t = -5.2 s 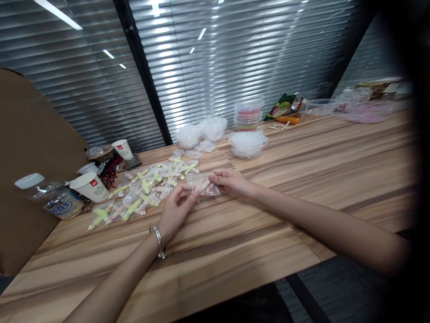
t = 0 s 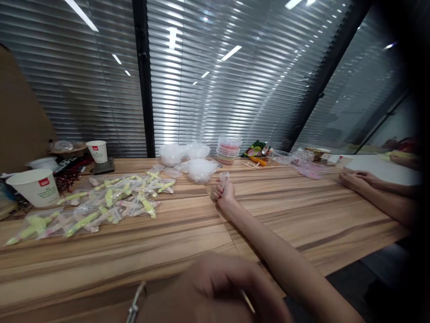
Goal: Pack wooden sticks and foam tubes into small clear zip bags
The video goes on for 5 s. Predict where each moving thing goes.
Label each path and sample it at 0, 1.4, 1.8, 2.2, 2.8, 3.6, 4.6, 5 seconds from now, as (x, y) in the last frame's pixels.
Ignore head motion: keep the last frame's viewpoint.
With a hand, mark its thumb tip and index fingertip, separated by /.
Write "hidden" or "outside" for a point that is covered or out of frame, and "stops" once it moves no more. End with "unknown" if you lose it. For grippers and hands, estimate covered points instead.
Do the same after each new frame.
small clear zip bag with wooden sticks: (223, 180) (177, 200) (175, 201) (175, 201) (176, 200) (179, 194) (173, 195) (167, 194)
left hand: (246, 298)/(253, 285) (178, 211)/(176, 200) (175, 208)/(174, 204) (174, 207)/(174, 204) (172, 204)/(175, 204) (168, 200)/(171, 199) (166, 200)/(163, 200) (161, 199)/(156, 200)
right hand: (223, 179)/(220, 180) (187, 197)/(189, 197) (182, 202)/(182, 192) (181, 204)/(181, 188) (184, 203)/(191, 196) (187, 198)/(196, 197) (189, 198)/(183, 193) (182, 206)/(175, 202)

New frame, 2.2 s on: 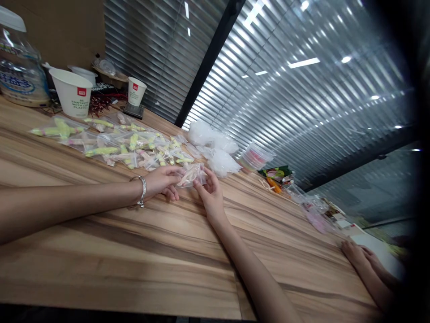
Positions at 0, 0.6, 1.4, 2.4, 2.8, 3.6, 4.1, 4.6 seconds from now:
small clear zip bag with wooden sticks: (191, 176) (192, 176) (196, 172) (190, 169) (186, 165) (188, 171) (190, 175) (184, 173)
left hand: (189, 181)/(188, 178) (187, 177)/(188, 178) (184, 171)/(187, 172) (182, 170)/(179, 168) (177, 166)/(173, 165) (186, 169)/(178, 165) (188, 178)/(181, 170) (186, 176)/(177, 171)
right hand: (196, 181)/(201, 167) (198, 182)/(206, 180) (203, 179)/(210, 183) (204, 180)/(201, 172) (196, 184)/(191, 177) (201, 179)/(200, 178) (205, 176)/(205, 174) (202, 178)/(199, 172)

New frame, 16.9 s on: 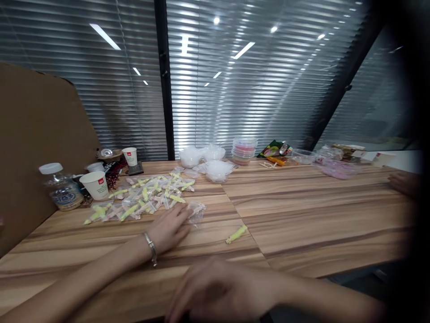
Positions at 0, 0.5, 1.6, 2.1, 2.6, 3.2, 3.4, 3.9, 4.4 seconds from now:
small clear zip bag with wooden sticks: (196, 213) (200, 208) (181, 203) (177, 218) (181, 219) (178, 220) (181, 222) (185, 221) (181, 225)
yellow foam tube: (236, 234) (208, 222) (191, 195) (191, 198) (190, 206) (188, 217) (189, 218) (191, 217) (193, 200)
left hand: (188, 226)/(194, 210) (205, 212)/(204, 209) (184, 213)/(181, 190) (184, 209)/(182, 205) (181, 204)/(181, 206) (184, 207)/(184, 202) (185, 209)/(186, 203) (186, 218)/(190, 202) (184, 224)/(186, 206)
right hand: outside (221, 224)/(213, 222) (194, 198)/(197, 193) (193, 197)/(198, 189) unknown

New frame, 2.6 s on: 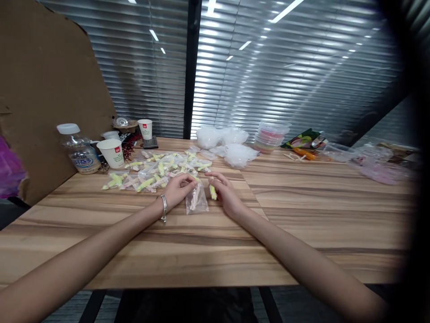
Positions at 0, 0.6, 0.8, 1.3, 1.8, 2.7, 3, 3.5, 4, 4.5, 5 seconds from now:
small clear zip bag with wooden sticks: (196, 198) (194, 199) (196, 201) (200, 201) (196, 204) (197, 198) (197, 194) (199, 192) (198, 185) (200, 186) (196, 180)
yellow foam tube: (208, 186) (206, 197) (206, 199) (209, 197) (211, 180) (212, 181) (209, 183) (208, 184) (209, 182) (209, 182) (205, 178)
left hand: (197, 183)/(197, 185) (201, 186)/(201, 182) (202, 189)/(203, 183) (203, 198)/(207, 182) (200, 203)/(203, 186) (199, 195)/(200, 177) (199, 189)/(199, 175) (200, 193)/(201, 176) (198, 188)/(196, 171) (196, 183)/(196, 172) (192, 180)/(192, 171)

